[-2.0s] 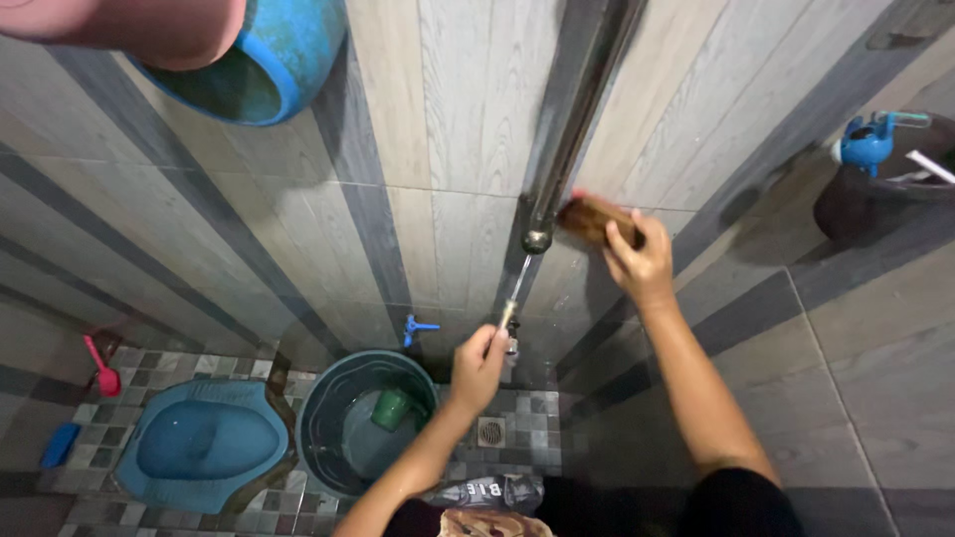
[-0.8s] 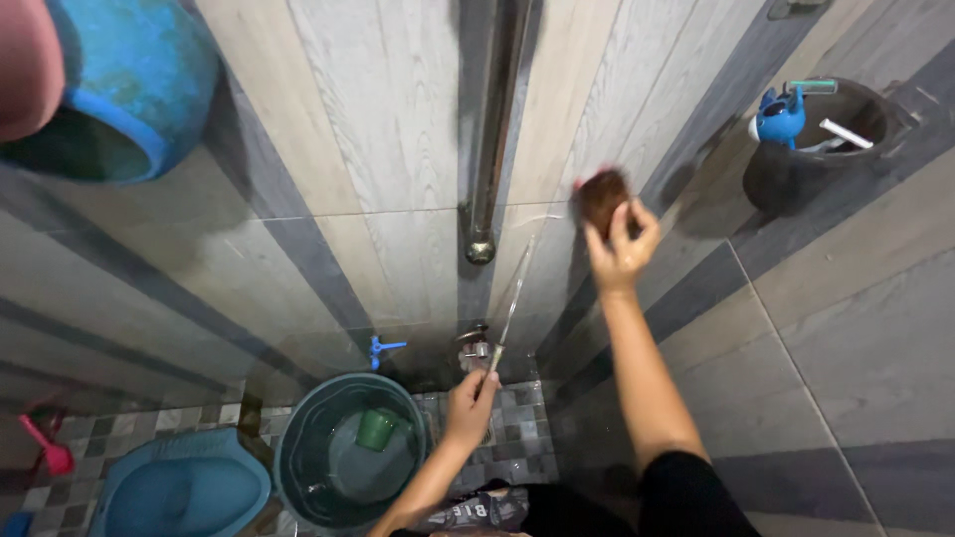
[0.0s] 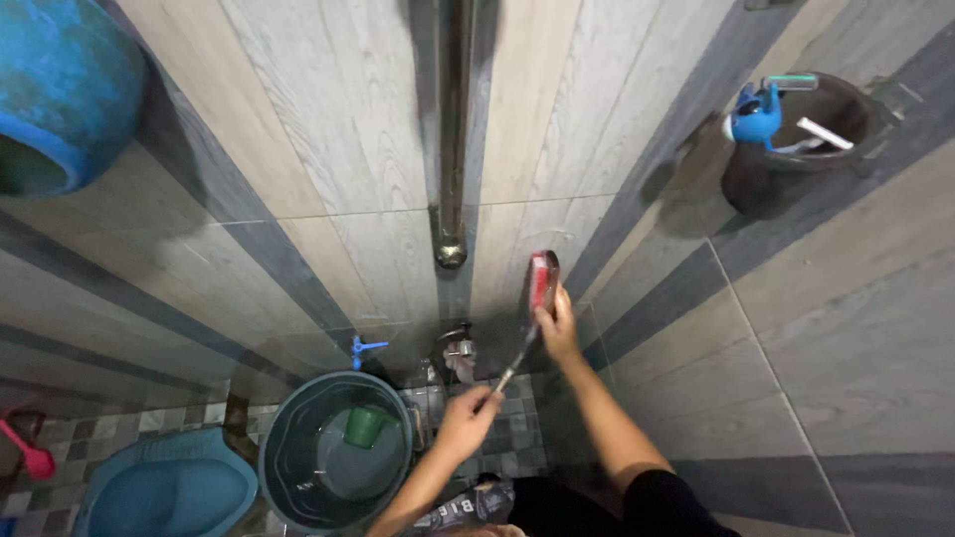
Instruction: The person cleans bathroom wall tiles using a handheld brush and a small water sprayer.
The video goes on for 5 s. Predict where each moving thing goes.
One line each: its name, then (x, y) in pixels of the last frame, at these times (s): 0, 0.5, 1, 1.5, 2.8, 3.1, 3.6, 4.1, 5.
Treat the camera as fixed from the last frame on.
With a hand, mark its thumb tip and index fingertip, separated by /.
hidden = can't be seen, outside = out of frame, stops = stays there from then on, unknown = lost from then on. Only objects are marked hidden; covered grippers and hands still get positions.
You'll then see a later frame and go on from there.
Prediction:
wooden scrub brush with red bristles: (542, 285) (618, 246) (576, 300) outside outside outside outside outside outside
metal sprayer hose with nozzle: (500, 385) (530, 378) (520, 388) (588, 516) outside outside outside outside outside
left hand: (499, 395)/(495, 406) (528, 386)/(521, 395) (517, 401)/(517, 410) (579, 519)/(564, 526) outside outside outside outside outside
right hand: (537, 307)/(556, 271) (613, 258)/(642, 237) (574, 308)/(601, 286) outside outside outside outside outside outside

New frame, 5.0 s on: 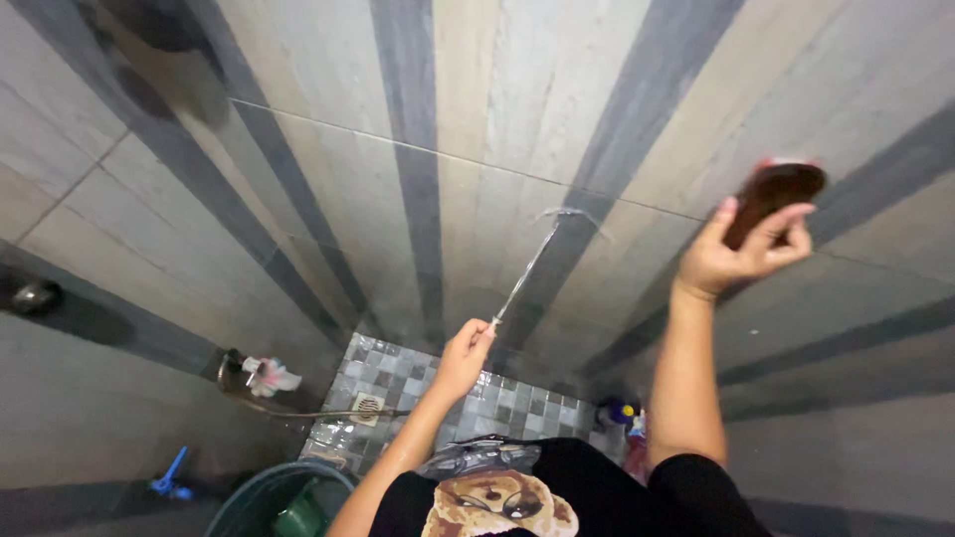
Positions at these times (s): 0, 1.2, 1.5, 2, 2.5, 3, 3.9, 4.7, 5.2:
wooden scrub brush with red bristles: (773, 200) (380, 109) (316, 178) (344, 243) (387, 138) (667, 223) (671, 266) (712, 342) (935, 283)
metal sprayer hose with nozzle: (491, 327) (375, 297) (328, 304) (315, 332) (339, 291) (442, 295) (580, 291) (635, 359) (641, 322)
left hand: (491, 332)/(492, 338) (376, 301)/(379, 309) (330, 309)/(338, 312) (316, 338)/(323, 341) (340, 294)/(346, 301) (440, 300)/(444, 304) (581, 298)/(581, 298) (636, 364)/(632, 366) (642, 328)/(639, 324)
right hand: (732, 207)/(803, 209) (394, 134)/(373, 110) (331, 199)/(301, 178) (347, 260)/(325, 244) (394, 161)/(381, 133) (634, 230)/(689, 231) (659, 281)/(672, 260) (716, 332)/(732, 355) (895, 268)/outside

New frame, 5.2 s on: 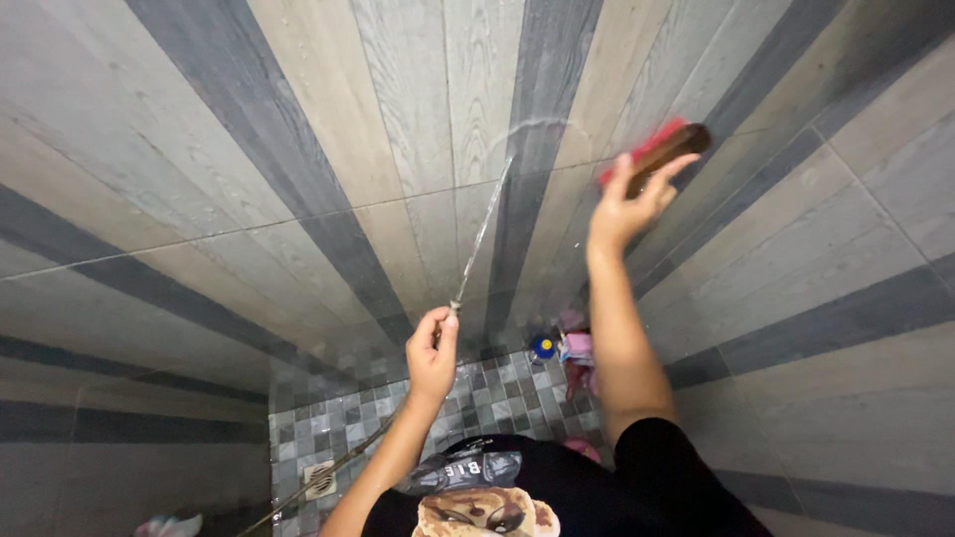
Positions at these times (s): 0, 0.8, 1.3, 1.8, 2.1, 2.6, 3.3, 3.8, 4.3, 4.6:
wooden scrub brush with red bristles: (657, 158) (566, 122) (369, 241) (421, 337) (404, 349) (363, 294) (295, 311) (176, 282) (266, 301) (321, 331)
metal sprayer hose with nozzle: (451, 312) (318, 350) (269, 401) (274, 455) (279, 453) (275, 447) (244, 453) (195, 449) (189, 469) (214, 465)
left hand: (453, 319)/(452, 314) (320, 357)/(327, 352) (268, 406)/(275, 406) (274, 461)/(278, 461) (277, 459)/(281, 459) (272, 452)/(280, 453) (241, 462)/(250, 462) (193, 458)/(209, 456) (189, 477)/(202, 475) (213, 475)/(221, 471)
right hand: (624, 158)/(695, 156) (523, 145)/(575, 117) (375, 259)/(357, 243) (428, 347)/(405, 333) (399, 337)/(401, 332) (365, 284)/(349, 284) (308, 285)/(288, 298) (175, 315)/(179, 262) (287, 316)/(256, 308) (337, 349)/(308, 327)

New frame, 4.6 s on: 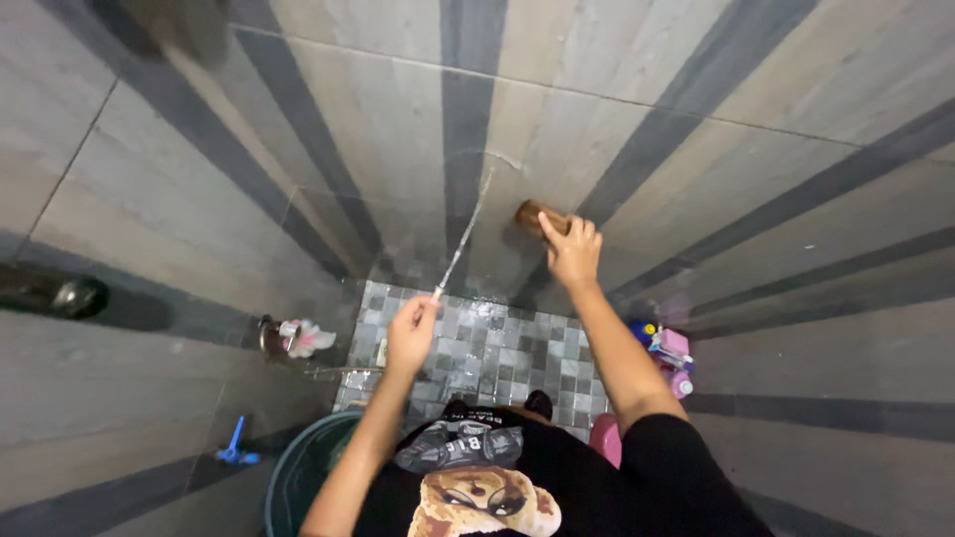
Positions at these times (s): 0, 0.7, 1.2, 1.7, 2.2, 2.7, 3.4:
wooden scrub brush with red bristles: (548, 222) (787, 331) outside outside outside outside outside
metal sprayer hose with nozzle: (434, 297) (619, 371) (794, 460) outside (828, 533) outside (879, 475)
left hand: (433, 304)/(436, 304) (615, 375)/(615, 375) (790, 468)/(789, 460) outside/(909, 536) outside/(818, 529) outside (874, 485)/(871, 474)
right hand: (550, 245)/(541, 214) (812, 349)/(789, 330) outside outside outside outside outside

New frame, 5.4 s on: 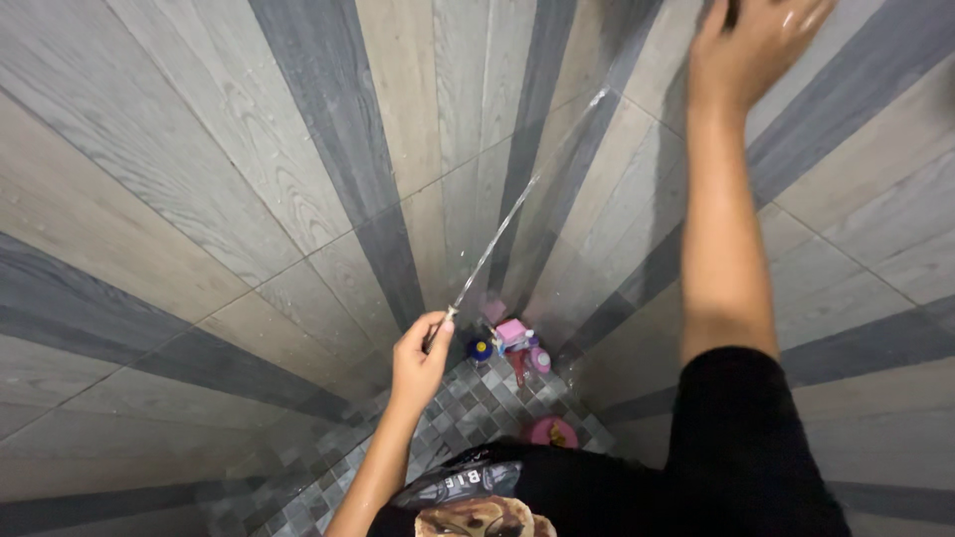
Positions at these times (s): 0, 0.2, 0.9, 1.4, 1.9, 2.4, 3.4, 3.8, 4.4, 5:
wooden scrub brush with red bristles: (734, 9) (706, 12) (620, 22) (514, 93) (606, 7) (397, 214) (399, 198) outside (390, 196) outside
metal sprayer hose with nozzle: (448, 316) (447, 301) (475, 267) (436, 278) (409, 324) (364, 349) (358, 360) (340, 365) (333, 386) (311, 436)
left hand: (449, 326)/(447, 320) (448, 311)/(446, 305) (478, 275)/(473, 267) (443, 286)/(435, 276) (416, 333)/(410, 324) (375, 357)/(365, 348) (366, 369)/(353, 359) (353, 376)/(342, 368) (344, 394)/(333, 384) (326, 443)/(314, 433)

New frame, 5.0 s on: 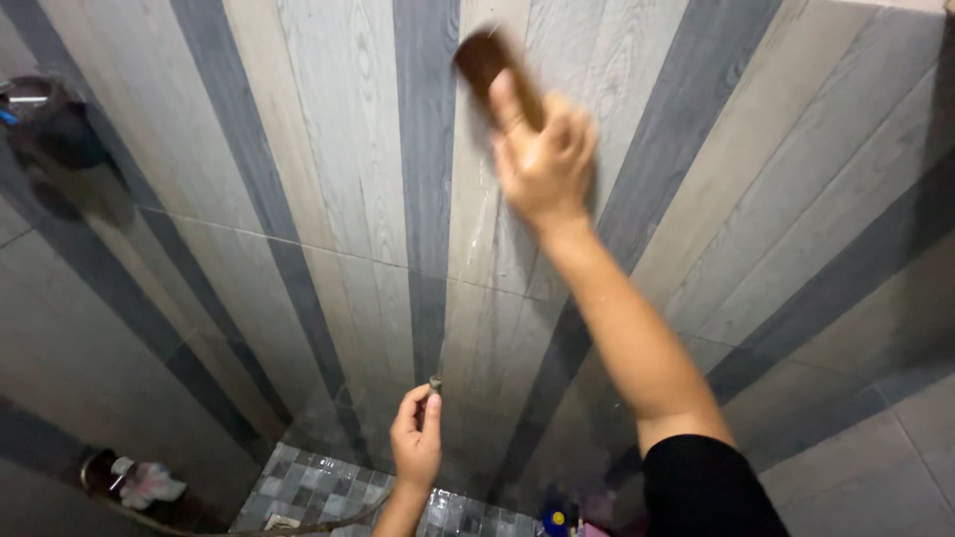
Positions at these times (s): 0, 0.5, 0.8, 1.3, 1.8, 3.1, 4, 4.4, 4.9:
wooden scrub brush with red bristles: (500, 84) (574, 315) (636, 303) (585, 295) (463, 177) (432, 380) (364, 283) (376, 273) (334, 44)
metal sprayer hose with nozzle: (433, 386) (436, 401) (435, 364) (342, 343) (313, 371) (313, 409) (291, 399) (259, 333) (170, 287)
left hand: (435, 398)/(435, 388) (439, 412)/(439, 403) (436, 376)/(435, 366) (345, 354)/(346, 347) (312, 380)/(317, 372) (312, 418)/(315, 415) (294, 410)/(294, 403) (262, 347)/(261, 339) (172, 299)/(176, 292)
right hand: (503, 132)/(508, 84) (585, 335)/(569, 316) (624, 324)/(634, 301) (571, 313)/(583, 292) (474, 208)/(457, 179) (443, 395)/(418, 380) (384, 305)/(356, 284) (392, 294)/(371, 273) (315, 49)/(311, 10)

